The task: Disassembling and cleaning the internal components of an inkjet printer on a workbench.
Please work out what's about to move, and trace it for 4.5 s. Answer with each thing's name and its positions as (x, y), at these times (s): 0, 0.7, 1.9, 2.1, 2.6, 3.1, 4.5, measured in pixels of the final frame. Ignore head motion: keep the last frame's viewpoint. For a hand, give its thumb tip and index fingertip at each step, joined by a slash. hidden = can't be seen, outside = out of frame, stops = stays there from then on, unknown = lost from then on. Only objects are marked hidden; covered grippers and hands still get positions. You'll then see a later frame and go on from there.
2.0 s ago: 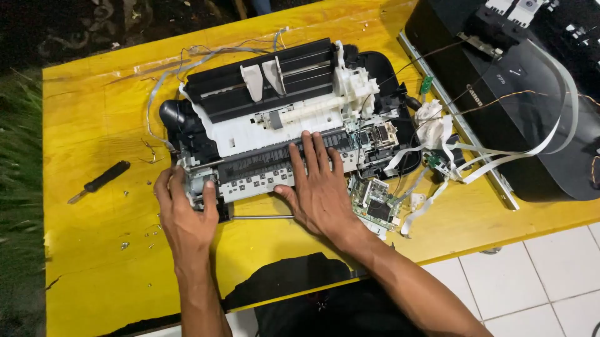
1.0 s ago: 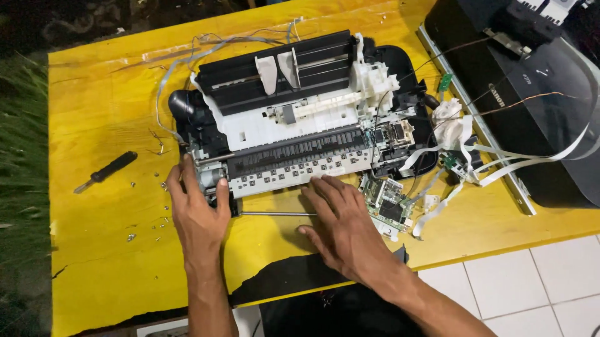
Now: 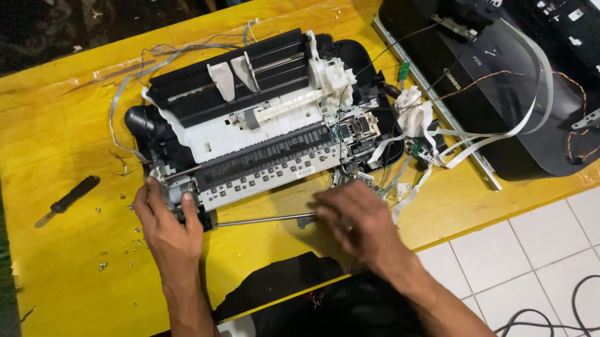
long yellow-handled screwdriver: (286, 217) (286, 217) (261, 224) (255, 228) (274, 218) (269, 232) (297, 197)
green circuit board: (361, 184) (346, 187) (335, 197) (329, 199) (351, 201) (359, 195) (380, 211)
left hand: (186, 196)/(152, 178) (185, 193)/(150, 177) (182, 194)/(146, 180) (146, 201)/(111, 190) (300, 236)/(293, 214) (311, 230)/(305, 219) (283, 164)/(291, 153)
right hand: (318, 212)/(313, 201) (330, 214)/(329, 208) (329, 200)/(323, 196) (306, 214)/(301, 215) (377, 229)/(377, 221) (364, 230)/(366, 216) (397, 176)/(409, 157)

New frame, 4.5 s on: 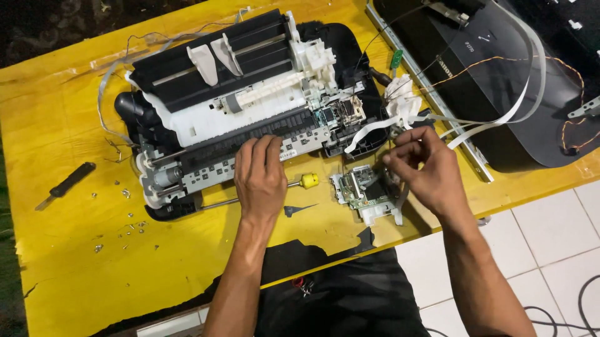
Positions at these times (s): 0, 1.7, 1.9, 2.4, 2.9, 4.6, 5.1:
inkjet printer chassis: (242, 114) (242, 114) (247, 116) (244, 101) (242, 83) (244, 105) (252, 113)
red-handled paintbrush: hidden hidden hidden hidden (316, 114) hidden (307, 104)
white flat ribbon cable: (436, 119) (497, 121) (485, 119) stops
left hand: (271, 153)/(278, 141) (275, 158)/(278, 138) (274, 158)/(281, 137) (274, 145)/(276, 123) (270, 107)/(262, 91) (274, 142)/(278, 123) (279, 150)/(284, 136)
right hand: (385, 165)/(398, 145) (538, 87)/(537, 106) (388, 148)/(387, 131) (300, 207)/(292, 189) (308, 146)/(310, 139) unknown

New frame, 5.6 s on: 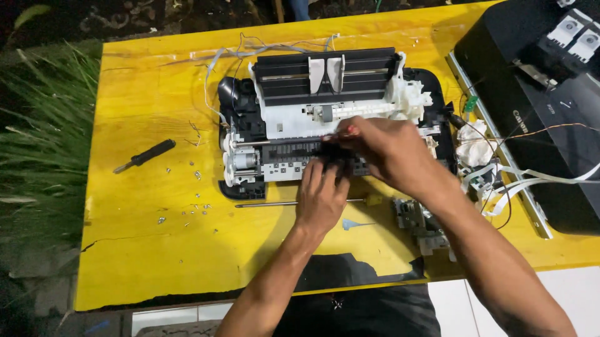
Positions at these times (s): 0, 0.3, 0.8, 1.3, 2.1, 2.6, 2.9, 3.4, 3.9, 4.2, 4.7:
red-handled paintbrush: (349, 134) (357, 125) (288, 133) (410, 111) (391, 196) (352, 209) (323, 195) (316, 200) stops
left hand: (339, 178)/(346, 172) (339, 180)/(347, 172) (339, 181)/(341, 181) (341, 185)/(345, 166) (212, 132)/(208, 127) (230, 139)/(221, 127) (224, 135)/(220, 127) (229, 138)/(215, 123) (224, 134)/(212, 129) (225, 137)/(214, 129) (230, 137)/(214, 128)
right hand: (351, 144)/(347, 135) (361, 122)/(357, 123) (311, 145)/(306, 146) (410, 127)/(408, 126) (387, 200)/(377, 171) (341, 216)/(347, 193) (319, 198)/(317, 175) (318, 202)/(316, 183) stops

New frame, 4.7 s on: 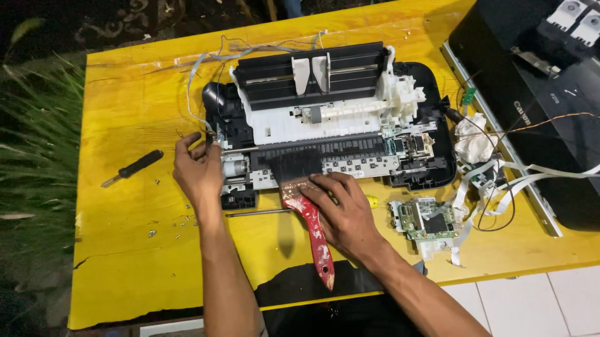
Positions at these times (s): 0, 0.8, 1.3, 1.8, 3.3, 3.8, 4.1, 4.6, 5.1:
red-handled paintbrush: (306, 208) (275, 145) (260, 115) (275, 74) (260, 124) (268, 108) (243, 115) (161, 122) (198, 138)
left hand: (215, 147)/(199, 138) (212, 148)/(196, 137) (213, 147)/(197, 138) (214, 146)/(200, 140) (213, 146)/(201, 141) (214, 146)/(201, 140) (208, 147)/(201, 139) (177, 146)/(197, 139) (170, 145)/(197, 140)
right hand: (306, 212)/(305, 190) (274, 153)/(271, 137) (276, 127)/(278, 130) (268, 85)/(278, 77) (258, 147)/(269, 144) (266, 140)/(274, 129) (238, 139)/(252, 135) (182, 132)/(199, 131) (221, 150)/(219, 143)

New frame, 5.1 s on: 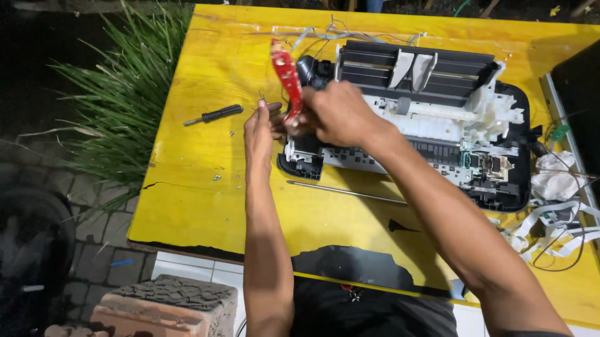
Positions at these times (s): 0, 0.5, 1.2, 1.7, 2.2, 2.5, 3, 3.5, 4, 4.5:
red-handled paintbrush: (294, 101) (327, 128) (365, 81) (371, 145) (327, 182) (332, 180) (364, 147) (344, 114) (361, 114) (366, 112)
left hand: (261, 102)/(280, 105) (266, 104)/(281, 108) (277, 119)/(280, 121) (294, 144)/(292, 123) (293, 142)/(290, 124) (292, 142)/(289, 124) (295, 139)/(289, 126) (296, 146)/(289, 126) (294, 150)/(290, 128) (296, 144)/(290, 126)
right hand: (311, 118)/(311, 111) (322, 138)/(330, 134) (345, 94)/(361, 105) (358, 146)/(365, 150) (327, 184)/(326, 167) (328, 184)/(329, 165) (355, 151)/(355, 143) (335, 130)/(349, 134) (357, 131)/(367, 134) (359, 125)/(366, 128)

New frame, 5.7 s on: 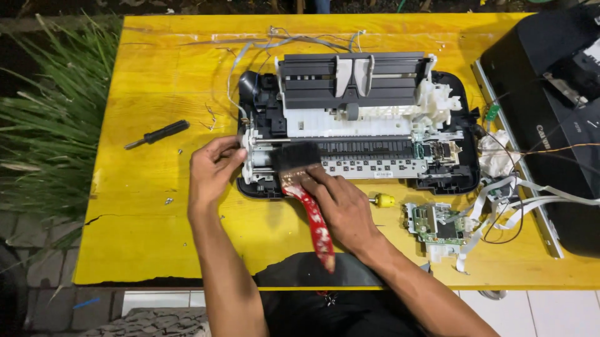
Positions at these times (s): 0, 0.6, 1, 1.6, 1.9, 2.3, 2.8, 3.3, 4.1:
red-handled paintbrush: (307, 197) (307, 195) (307, 193) (310, 192) (310, 192) (310, 194) (307, 194) (310, 195) (312, 183)
right hand: (306, 197)/(302, 182) (307, 202)/(307, 180) (309, 203)/(308, 179) (302, 209)/(308, 176) (301, 209)/(307, 175) (302, 206)/(306, 175) (306, 211)/(305, 177) (306, 205)/(301, 185) (336, 199)/(323, 176)

